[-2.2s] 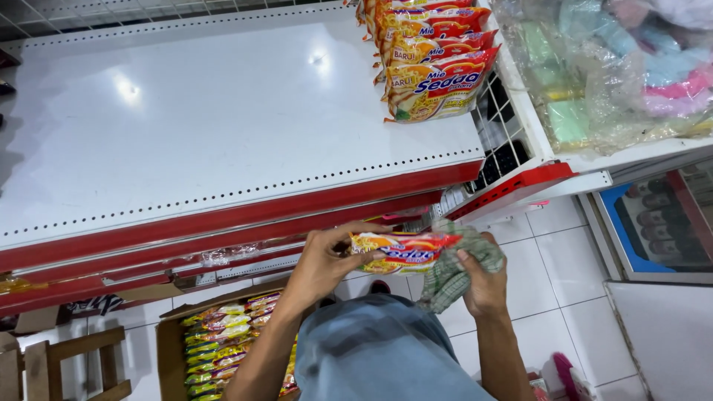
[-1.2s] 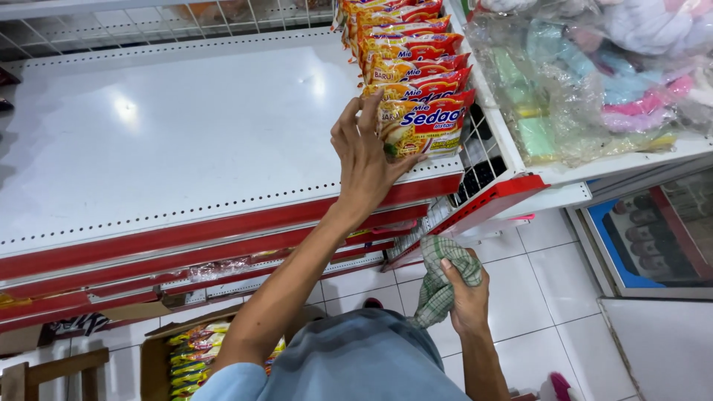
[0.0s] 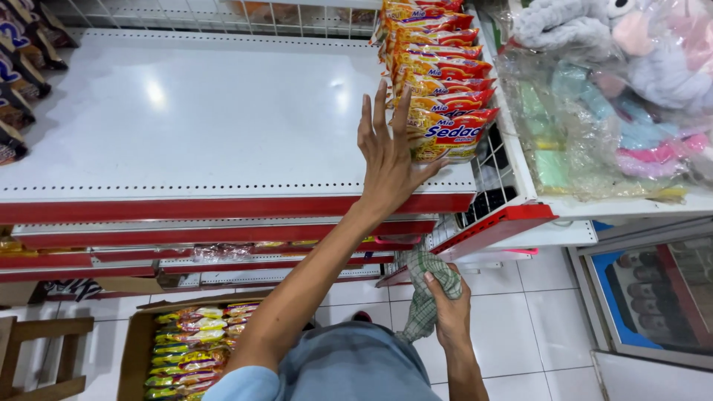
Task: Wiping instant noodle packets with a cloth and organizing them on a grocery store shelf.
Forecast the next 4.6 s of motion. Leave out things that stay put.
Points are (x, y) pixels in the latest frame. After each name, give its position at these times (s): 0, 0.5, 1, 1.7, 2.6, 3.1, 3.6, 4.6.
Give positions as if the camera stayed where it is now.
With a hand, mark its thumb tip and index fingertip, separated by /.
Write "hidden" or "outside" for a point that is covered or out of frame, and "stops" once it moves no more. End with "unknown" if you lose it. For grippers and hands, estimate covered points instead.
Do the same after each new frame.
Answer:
green checked cloth: (428, 290) (354, 281) (265, 323) (260, 329) (293, 304) (312, 276) (353, 260) (352, 234)
orange Mie Sedaap noodle packet: hidden hidden hidden (184, 377) (193, 359) (264, 269) (307, 266) (298, 255)
left hand: (451, 168)/(403, 96) (237, 329)/(205, 317) (222, 385)/(213, 390) (196, 373)/(175, 386) (186, 370)/(176, 364) (219, 278)/(235, 285) (274, 250)/(288, 239) (266, 243)/(291, 236)
right hand: (426, 275)/(426, 267) (345, 271)/(347, 261) (257, 332)/(257, 316) (256, 343)/(255, 323) (286, 313)/(289, 297) (290, 273)/(298, 250) (336, 271)/(344, 234) (349, 215)/(349, 208)

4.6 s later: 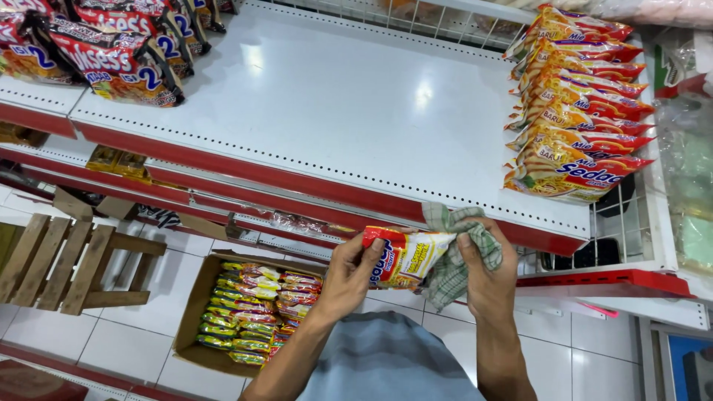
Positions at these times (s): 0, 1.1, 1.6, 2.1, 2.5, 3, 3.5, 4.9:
green checked cloth: (459, 252) (417, 263) (467, 223) (427, 218) (422, 223) (406, 221) (394, 241) (400, 270)
orange Mie Sedaap noodle packet: (403, 258) (389, 235) (388, 251) (393, 262) (390, 260) (393, 272) (408, 219) (399, 208)
left hand: (381, 240)/(400, 238) (365, 234)/(389, 210) (355, 237)/(377, 208) (375, 240)/(382, 204) (369, 232)/(381, 198) (383, 225)/(394, 193) (376, 201)/(385, 168) (351, 176)/(366, 147)
right hand: (462, 233)/(461, 226) (393, 305)/(412, 249) (470, 224)/(465, 218) (410, 230)/(415, 208) (413, 239)/(423, 210) (387, 242)/(421, 198) (367, 269)/(384, 226) (386, 278)/(375, 268)

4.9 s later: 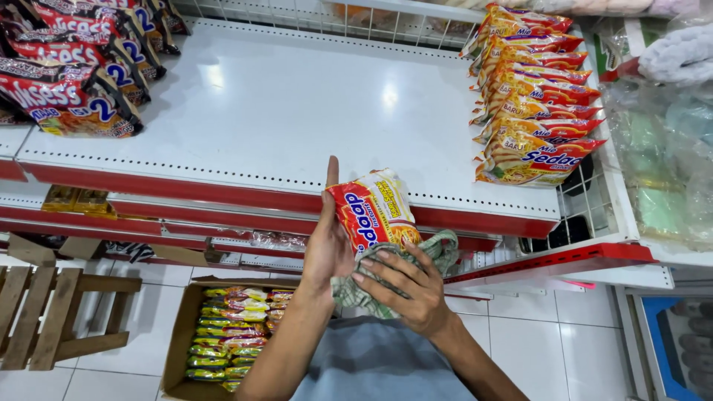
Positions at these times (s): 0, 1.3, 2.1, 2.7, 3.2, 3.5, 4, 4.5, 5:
green checked cloth: (384, 278) (416, 267) (399, 287) (361, 253) (358, 242) (360, 244) (370, 244) (394, 280) (383, 230)
orange Mie Sedaap noodle packet: (375, 217) (351, 225) (378, 220) (391, 238) (382, 223) (385, 221) (378, 216) (377, 219) (389, 235)
left hand: (323, 192)/(335, 160) (287, 208)/(285, 166) (354, 214)/(366, 196) (373, 227)/(392, 196) (339, 215)/(359, 179) (346, 211)/(365, 178) (345, 201)/(358, 162) (336, 187)/(351, 155) (345, 202)/(365, 164)
right hand: (371, 288)/(359, 280) (411, 252)/(413, 226) (394, 277)/(394, 267) (359, 263)/(369, 220) (362, 252)/(366, 228) (365, 251)/(371, 228) (360, 270)/(361, 244) (378, 298)/(371, 295) (385, 253)/(392, 212)

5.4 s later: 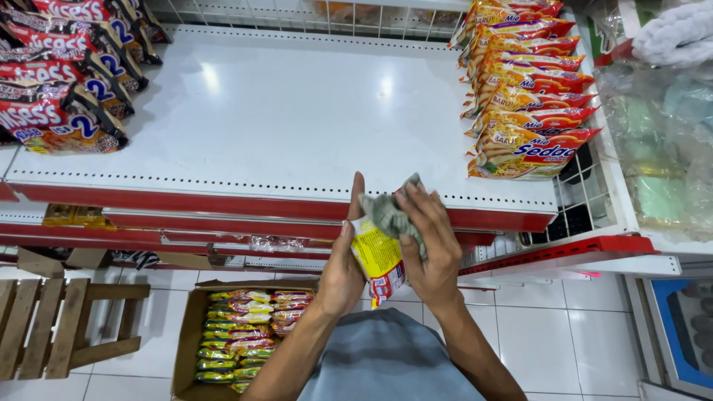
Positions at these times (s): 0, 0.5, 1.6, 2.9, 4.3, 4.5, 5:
green checked cloth: (396, 215) (396, 248) (427, 295) (443, 304) (465, 297) (464, 297) (459, 295)
orange Mie Sedaap noodle packet: (379, 254) (373, 237) (390, 244) (537, 200) (556, 179) (550, 180) (555, 177)
left hand: (348, 222)/(358, 177) (327, 208)/(338, 173) (339, 209)/(344, 168) (502, 216)/(495, 174) (547, 184)/(558, 147) (545, 184)/(552, 146) (534, 210)/(563, 138)
right hand: (392, 235)/(394, 203) (394, 279)/(390, 242) (433, 295)/(428, 254) (437, 307)/(450, 287) (461, 306)/(471, 284) stops

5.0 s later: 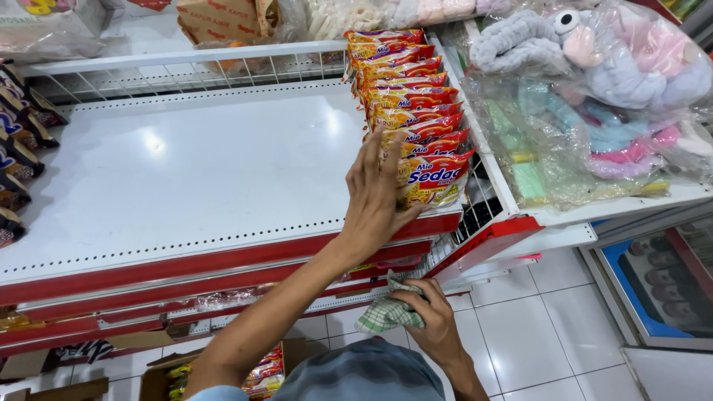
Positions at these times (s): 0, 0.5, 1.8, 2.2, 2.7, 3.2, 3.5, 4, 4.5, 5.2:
green checked cloth: (392, 309) (413, 257) (415, 240) (417, 241) (418, 240) (415, 252) (417, 253) (412, 270) (367, 336) (315, 373)
left hand: (428, 213)/(419, 147) (421, 196)/(345, 140) (430, 188)/(368, 114) (375, 144)/(359, 116) (362, 122)/(374, 108) (333, 60)/(356, 52) (339, 53)/(366, 46) (341, 54)/(368, 48) (310, 123)/(316, 123) outside
right hand: (395, 319)/(394, 294) (412, 264)/(427, 217) (414, 246)/(437, 193) (415, 246)/(438, 193) (415, 247)/(438, 193) (412, 258)/(434, 203) (417, 263)/(436, 207) (409, 279)/(424, 224) (379, 344)/(364, 303) (317, 380)/(300, 357)

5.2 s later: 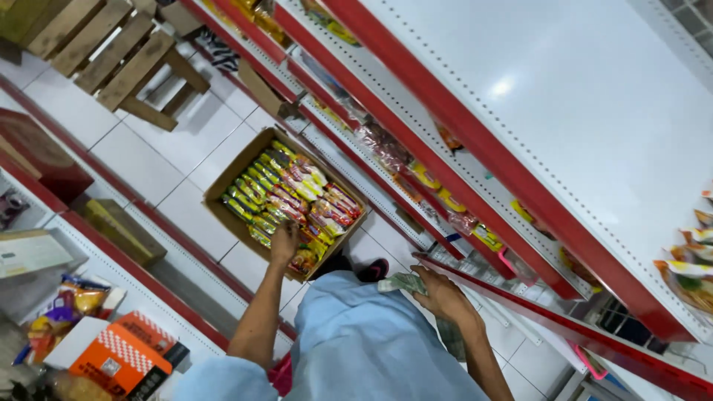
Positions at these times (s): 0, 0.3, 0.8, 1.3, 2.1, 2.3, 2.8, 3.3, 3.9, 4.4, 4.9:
green checked cloth: (414, 290) (389, 286) (389, 286) (391, 277) (472, 292) (467, 305) (568, 276) (652, 279) (592, 273) (600, 287) (603, 275)
orange Mie Sedaap noodle packet: hidden hidden (275, 201) (271, 199) (460, 205) (470, 240) (479, 247) (507, 270) (492, 296) (497, 297) (507, 299)
left hand: (296, 223)/(293, 220) (303, 226)/(291, 220) (285, 199)/(267, 200) (270, 205)/(259, 201) (464, 203)/(500, 212) (465, 217)/(511, 224) (469, 207)/(506, 228) (510, 238)/(533, 263) (513, 285)/(520, 267) (521, 269)/(539, 258) (528, 274)/(532, 294)
right hand: (412, 296)/(412, 267) (393, 296)/(393, 268) (392, 297)/(396, 272) (396, 288)/(398, 262) (498, 287)/(500, 268) (477, 305)/(481, 286) (560, 291)/(583, 270) (632, 288)/(662, 267) (563, 295)/(591, 274) (576, 310)/(612, 280) (579, 295)/(616, 276)

